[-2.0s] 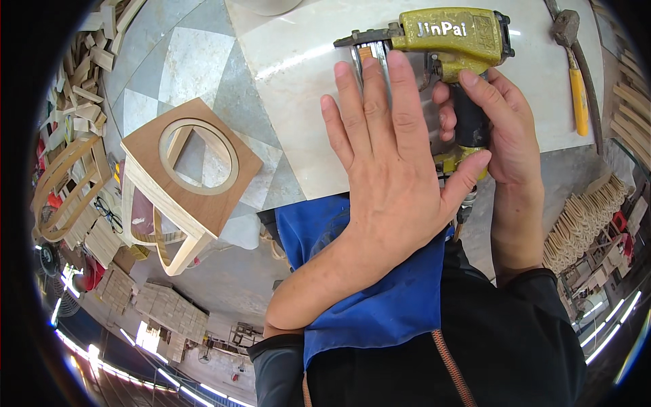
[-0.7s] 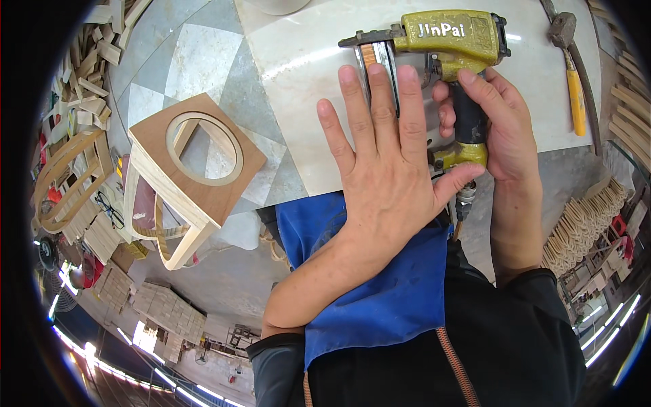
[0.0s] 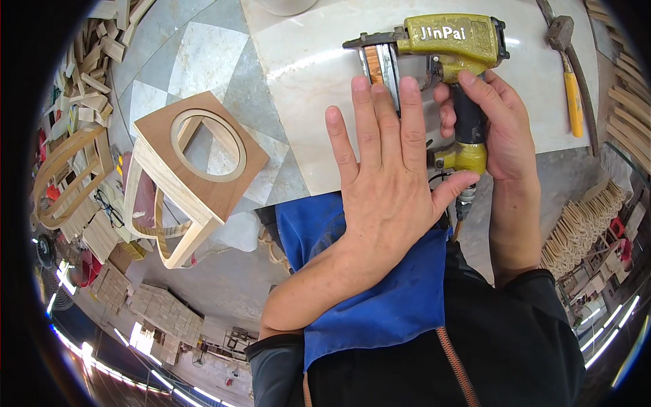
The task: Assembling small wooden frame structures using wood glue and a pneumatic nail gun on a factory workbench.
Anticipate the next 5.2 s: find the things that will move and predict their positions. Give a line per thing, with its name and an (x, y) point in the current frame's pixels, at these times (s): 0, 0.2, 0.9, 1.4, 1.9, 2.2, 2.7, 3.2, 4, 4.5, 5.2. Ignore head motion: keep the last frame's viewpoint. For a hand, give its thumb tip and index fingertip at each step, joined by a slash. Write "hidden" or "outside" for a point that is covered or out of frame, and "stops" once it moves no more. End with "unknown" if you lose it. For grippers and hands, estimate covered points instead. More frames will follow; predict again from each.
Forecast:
yellow-green JinPai pneumatic nail gun: (449, 66) (449, 67) (448, 67) (441, 65) (437, 52) stops
left hand: (470, 175)/(402, 88) (471, 180)/(408, 91) (468, 189)/(408, 99) (421, 200)/(381, 129) (422, 189)/(389, 123) (422, 188)/(388, 123) (421, 189)/(390, 124) (420, 187)/(396, 125) unknown

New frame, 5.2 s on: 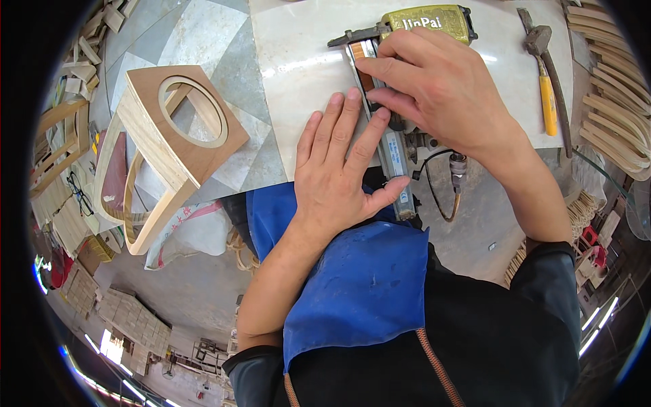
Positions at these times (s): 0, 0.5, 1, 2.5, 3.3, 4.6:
yellow-green JinPai pneumatic nail gun: (426, 43) (426, 43) (426, 43) (426, 43) (427, 195) (357, 243)
right hand: (389, 84)/(378, 64) (394, 85)/(381, 65) (390, 79)/(372, 55) (446, 93)/(450, 71) (407, 238)/(413, 198) (360, 273)/(354, 246)

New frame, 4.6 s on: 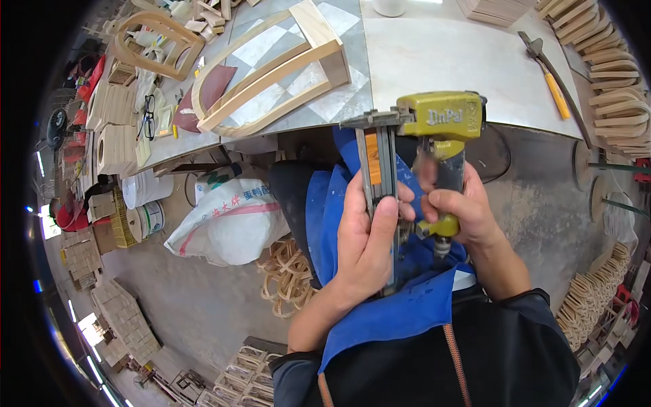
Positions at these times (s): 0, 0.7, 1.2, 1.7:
left hand: (392, 203)/(383, 162) (392, 204)/(388, 167) (381, 184)/(381, 159) (377, 156)/(368, 136)

